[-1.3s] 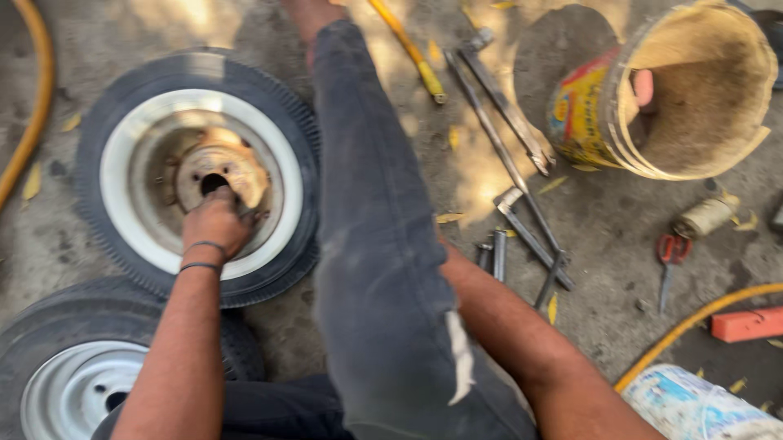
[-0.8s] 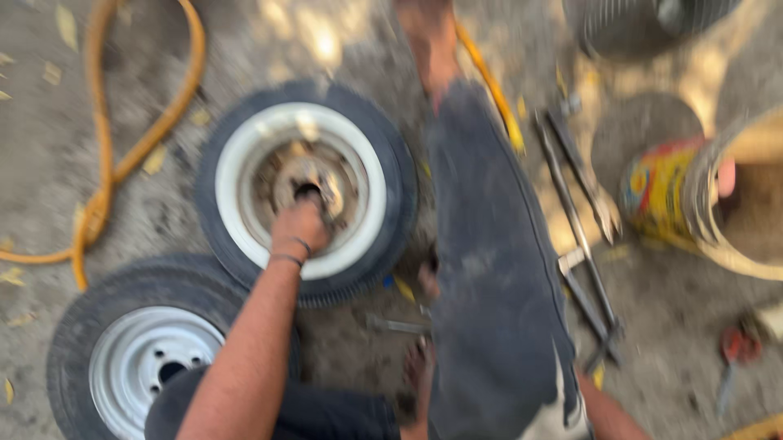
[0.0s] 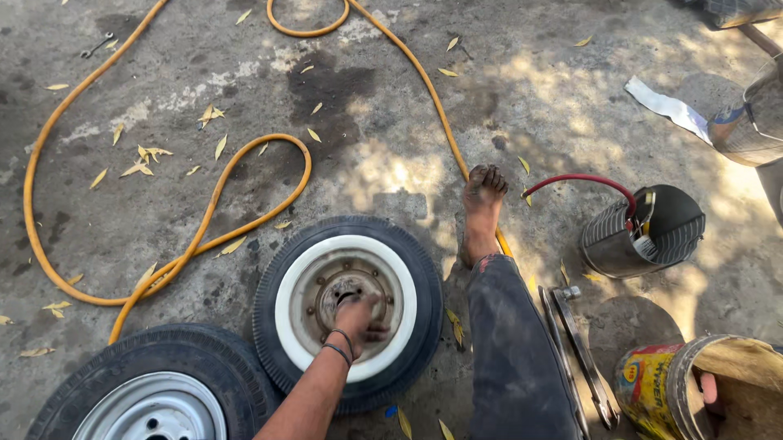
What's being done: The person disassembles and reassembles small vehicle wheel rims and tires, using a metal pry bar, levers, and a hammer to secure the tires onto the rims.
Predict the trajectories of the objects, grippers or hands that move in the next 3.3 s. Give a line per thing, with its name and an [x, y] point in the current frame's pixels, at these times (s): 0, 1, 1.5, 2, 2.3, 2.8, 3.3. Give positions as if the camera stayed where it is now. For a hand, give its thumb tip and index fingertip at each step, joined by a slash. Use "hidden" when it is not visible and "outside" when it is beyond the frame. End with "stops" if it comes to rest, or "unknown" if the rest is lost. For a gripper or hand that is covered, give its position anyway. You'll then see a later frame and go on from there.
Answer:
left hand: [377, 297]/[376, 298] [331, 338]/[333, 319] [332, 335]/[337, 329] [336, 341]/[343, 327] [333, 341]/[344, 328] [333, 340]/[345, 327] [352, 329]/[353, 329]
right hand: [509, 389]/[517, 390] [363, 326]/[362, 318] [356, 338]/[351, 329] [356, 326]/[352, 314] [356, 324]/[357, 316] [350, 325]/[351, 318] [348, 317]/[371, 315]

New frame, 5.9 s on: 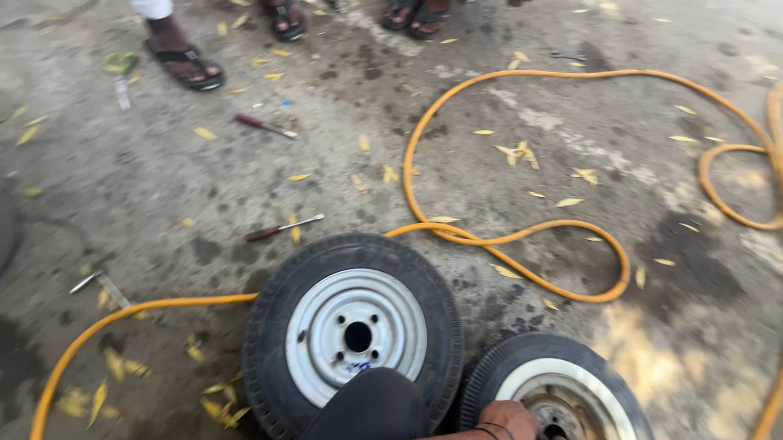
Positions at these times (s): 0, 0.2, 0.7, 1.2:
left hand: [534, 428]/[531, 429] outside/[519, 437] outside/[505, 432] [495, 439]/[496, 426]
right hand: [526, 411]/[539, 418] [532, 428]/[544, 431] outside outside

